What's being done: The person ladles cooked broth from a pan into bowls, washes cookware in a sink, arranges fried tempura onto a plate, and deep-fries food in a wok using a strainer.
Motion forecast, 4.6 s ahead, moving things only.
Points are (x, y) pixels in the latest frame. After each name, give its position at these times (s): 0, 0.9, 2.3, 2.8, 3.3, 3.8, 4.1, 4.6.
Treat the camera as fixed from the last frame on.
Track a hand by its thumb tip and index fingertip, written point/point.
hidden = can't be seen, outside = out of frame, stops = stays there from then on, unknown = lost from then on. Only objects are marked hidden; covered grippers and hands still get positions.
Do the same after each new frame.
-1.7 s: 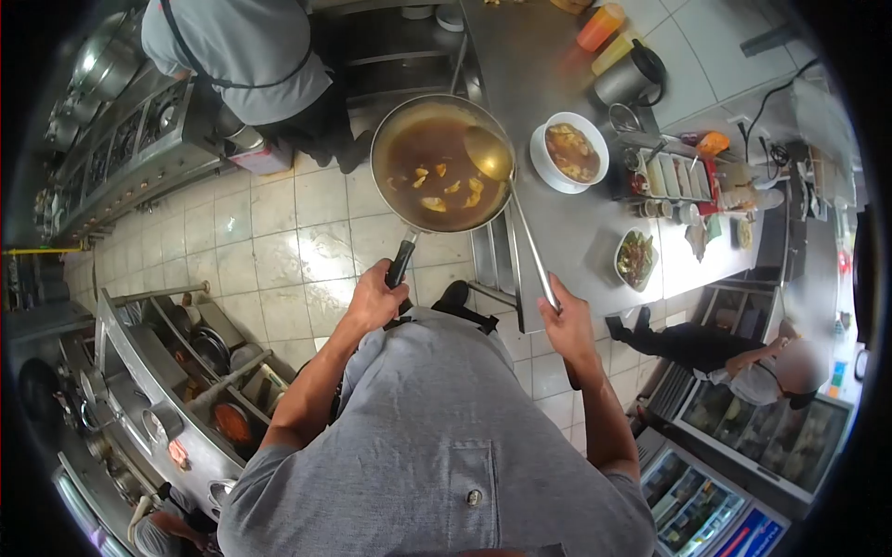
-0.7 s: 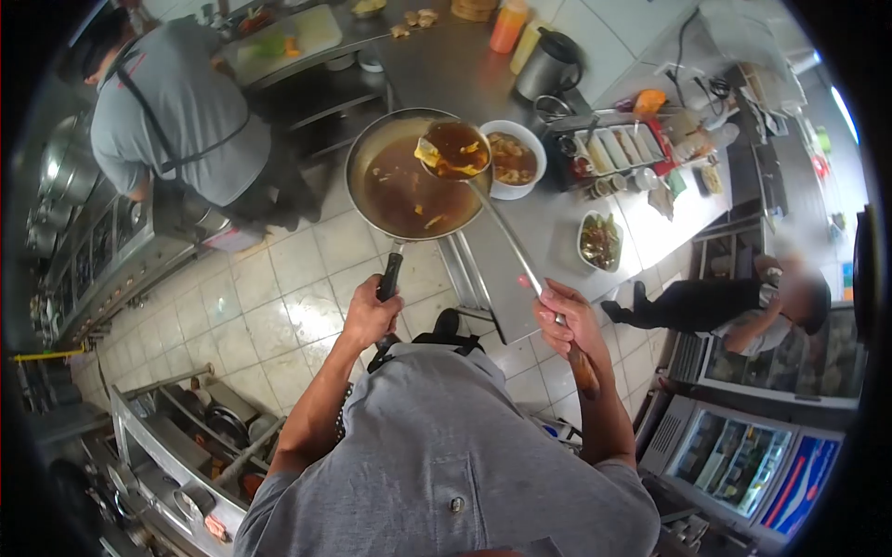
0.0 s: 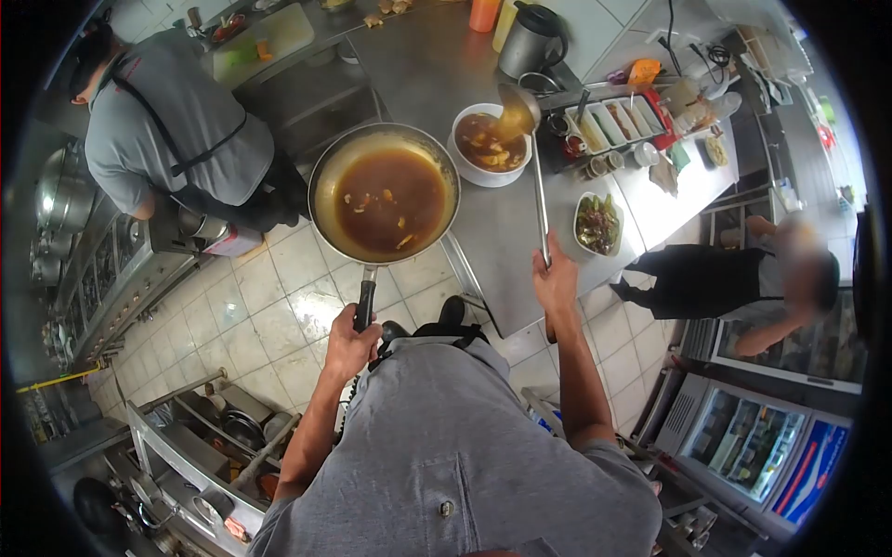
orange frying pan with black handle: (383, 194) (371, 209) (381, 201) (381, 208) (381, 207) (382, 215) (395, 208) (384, 213)
long steel ladle with wooden handle: (538, 188) (532, 204) (521, 208) (530, 185) (497, 225) (442, 283) (461, 259) (539, 186)
right hand: (537, 255)/(549, 232) (529, 258)/(534, 236) (527, 261)/(521, 244) (533, 252)/(544, 226) (524, 288)/(516, 267) (501, 321)/(485, 317) (516, 311)/(496, 301) (539, 249)/(547, 223)

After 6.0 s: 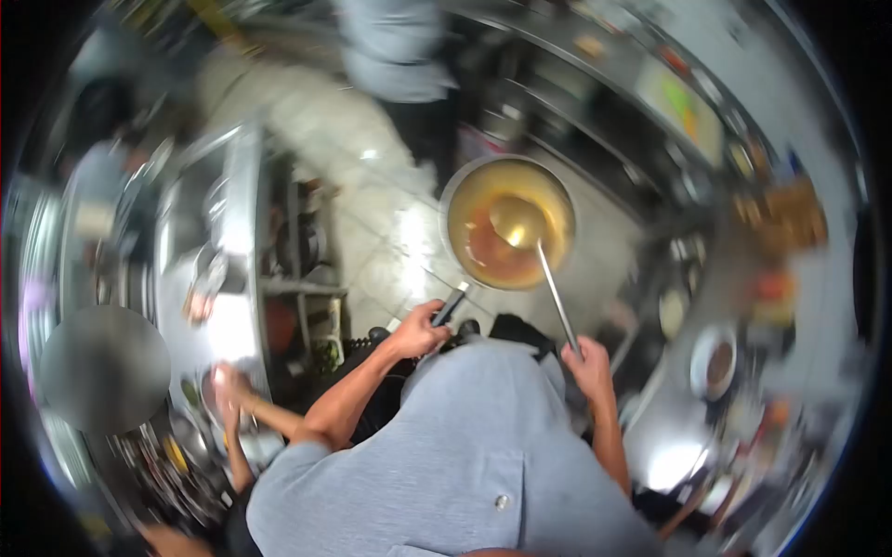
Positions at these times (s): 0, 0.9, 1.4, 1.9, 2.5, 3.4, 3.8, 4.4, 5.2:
orange frying pan with black handle: (507, 223) (270, 135) (185, 113) (165, 105) (157, 108) (148, 104) (161, 134) (160, 141) (167, 151)
long steel ladle with wooden handle: (548, 276) (319, 115) (220, 84) (196, 94) (210, 94) (235, 76) (231, 82) (223, 96) (223, 94)
left hand: (447, 330)/(447, 319) (321, 206)/(317, 208) (213, 147)/(212, 154) (167, 128)/(164, 133) (170, 119)/(168, 126) (181, 110)/(185, 116) (171, 158)/(170, 167) (154, 188)/(156, 193) (193, 156)/(193, 163)
right hand: (565, 351)/(568, 354) (371, 121)/(365, 116) (250, 76)/(250, 75) (217, 79)/(210, 81) (231, 78)/(231, 81) (245, 69)/(249, 71) (241, 72)/(245, 73) (227, 90)/(232, 90) (226, 91)/(231, 90)

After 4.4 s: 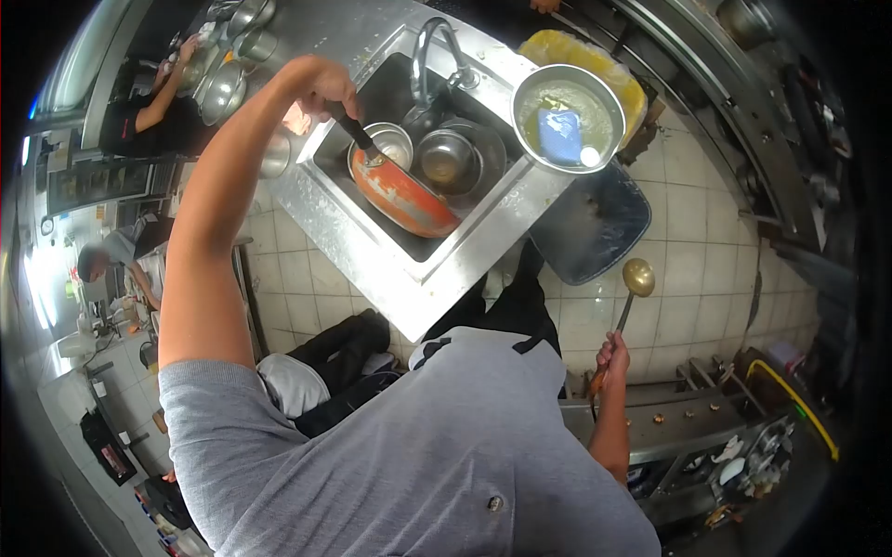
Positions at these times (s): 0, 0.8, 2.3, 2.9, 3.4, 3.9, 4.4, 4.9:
orange frying pan with black handle: (404, 192) (480, 169) (446, 167) (439, 175) (430, 179) (430, 179) (430, 179) (438, 188)
long steel ladle with wooden handle: (624, 316) (633, 318) (659, 314) (651, 289) (656, 316) (651, 316) (657, 303) (644, 302)
small round steel pot: (386, 146) (386, 146) (386, 146) (386, 146) (374, 155) (404, 165) (463, 153) (464, 151)
left hand: (350, 121)/(345, 120) (433, 205)/(433, 194) (436, 234)/(417, 224) (378, 194)/(374, 165) (400, 179)/(387, 159) (394, 140)/(388, 142) (462, 155)/(461, 146) (418, 244)/(401, 223)
right hand: (619, 330)/(610, 334) (625, 328)/(617, 333) (637, 341)/(638, 352) (639, 328)/(633, 334) (642, 350)/(636, 354) (638, 345)/(632, 349) (641, 341)/(636, 345) (632, 331)/(625, 334)

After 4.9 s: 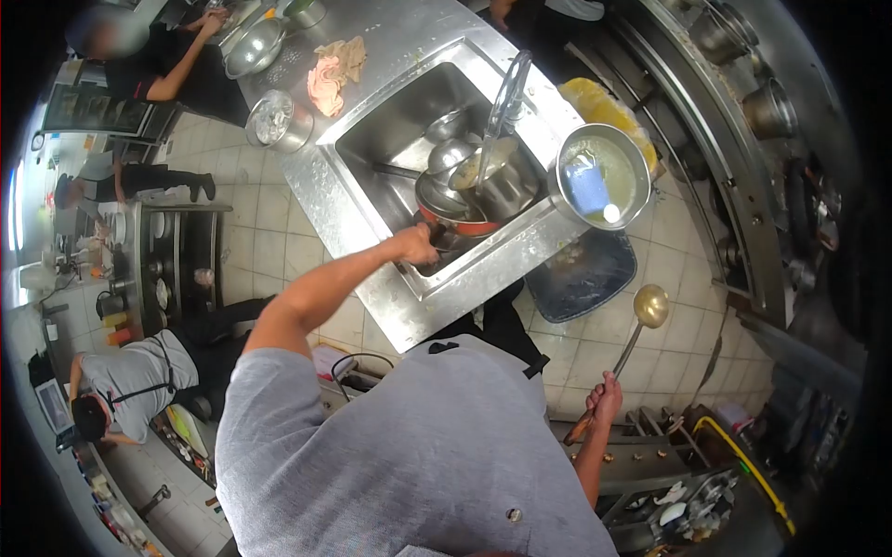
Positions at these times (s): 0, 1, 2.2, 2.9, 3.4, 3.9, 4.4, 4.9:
long steel ladle with wooden handle: (627, 350) (624, 375) (493, 284) (429, 271) (437, 258) (445, 264) (434, 286) (440, 270)
small round steel pot: (496, 178) (500, 183) (408, 153) stops
left hand: (432, 257)/(415, 232) (484, 196)/(477, 168) (452, 157)/(446, 145) (447, 274)/(453, 279) (408, 305)/(413, 273) (433, 307)/(425, 294) (428, 325)/(422, 307) (442, 305)/(442, 309)
right hand: (612, 373)/(605, 376) (604, 400)/(596, 401) (503, 325)/(495, 323) (439, 306)/(431, 317) (493, 262)/(487, 264) (482, 258)/(484, 252) (449, 178)/(449, 185) (466, 173)/(460, 177)

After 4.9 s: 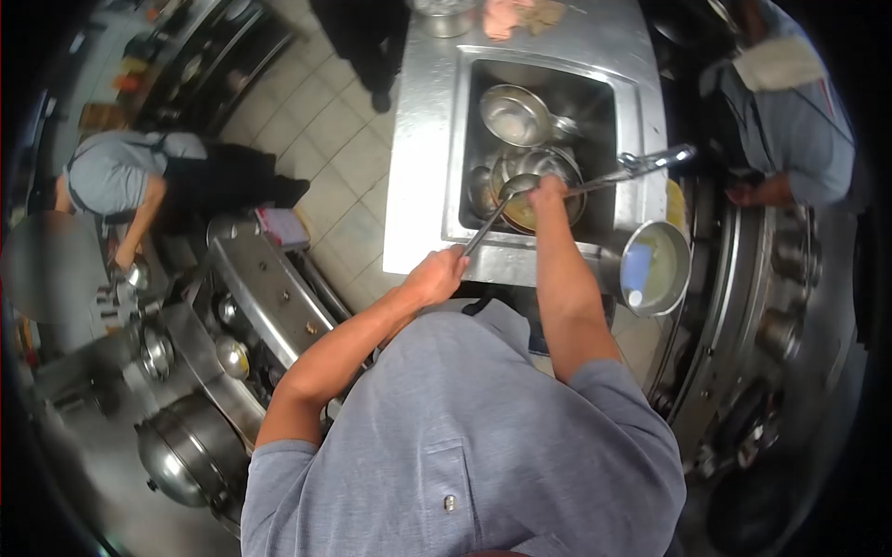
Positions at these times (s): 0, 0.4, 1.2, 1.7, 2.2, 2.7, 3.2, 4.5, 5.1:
long steel ladle with wooden handle: (486, 227) (488, 233) (491, 228) (485, 222) (489, 222) (475, 223) (447, 173) (599, 386) (623, 460)
left hand: (467, 257)/(460, 259) (477, 236)/(493, 249) (484, 241)/(497, 251) (481, 236)/(488, 244) (478, 249)/(480, 245) (434, 255)/(451, 226) (437, 218)/(432, 191) (528, 406)/(561, 406) (607, 465)/(627, 467)
right hand: (549, 169)/(541, 168) (521, 186)/(526, 179) (519, 182)/(522, 179) (534, 190)/(534, 187) (549, 193)/(548, 191) (530, 176)/(525, 184) (581, 195)/(593, 188) (497, 454)/(494, 449) (486, 494)/(490, 490)

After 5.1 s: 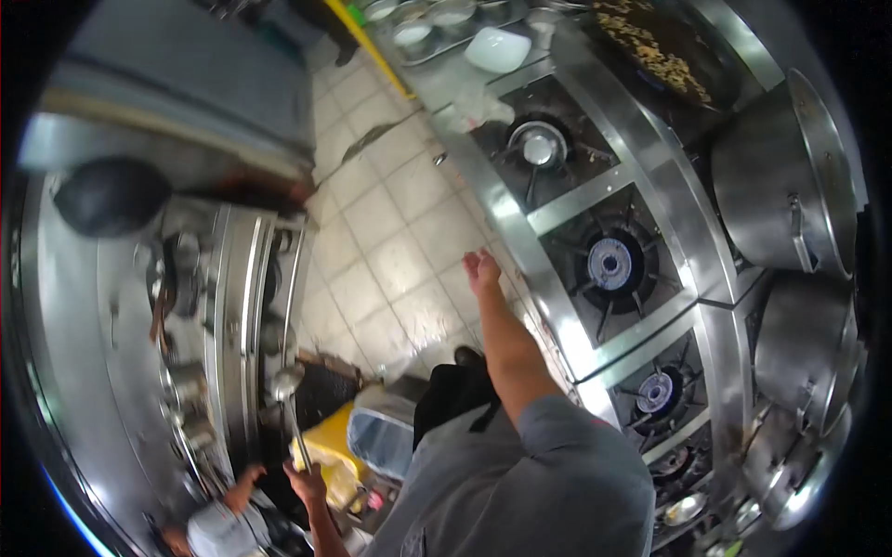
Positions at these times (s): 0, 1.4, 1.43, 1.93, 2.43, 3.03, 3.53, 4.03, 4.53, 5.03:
long steel ladle with wooden handle: (295, 429) (440, 122) (452, 117) (524, 104) (497, 88) stops
wooden-handled mesh strainer with tempura: hidden outside outside outside outside outside outside (304, 64) (268, 95) (267, 83)
thin wooden stick: hidden hidden hidden outside outside outside (409, 11) (396, 40) (384, 70) (373, 101)
left hand: (314, 464)/(291, 455) (374, 119)/(384, 95) (389, 112)/(400, 88) (481, 85)/(495, 69) (460, 5)/(462, 5) outside (320, 56)/(323, 65) (271, 138)/(275, 149) (237, 164)/(240, 173) (229, 153)/(234, 158)
right hand: (484, 250)/(478, 248) (450, 301)/(449, 302) (450, 302)/(449, 303) (448, 248)/(447, 251) (435, 259)/(437, 263) outside outside (308, 56)/(313, 53) (373, 53)/(379, 54) (338, 84)/(340, 76)

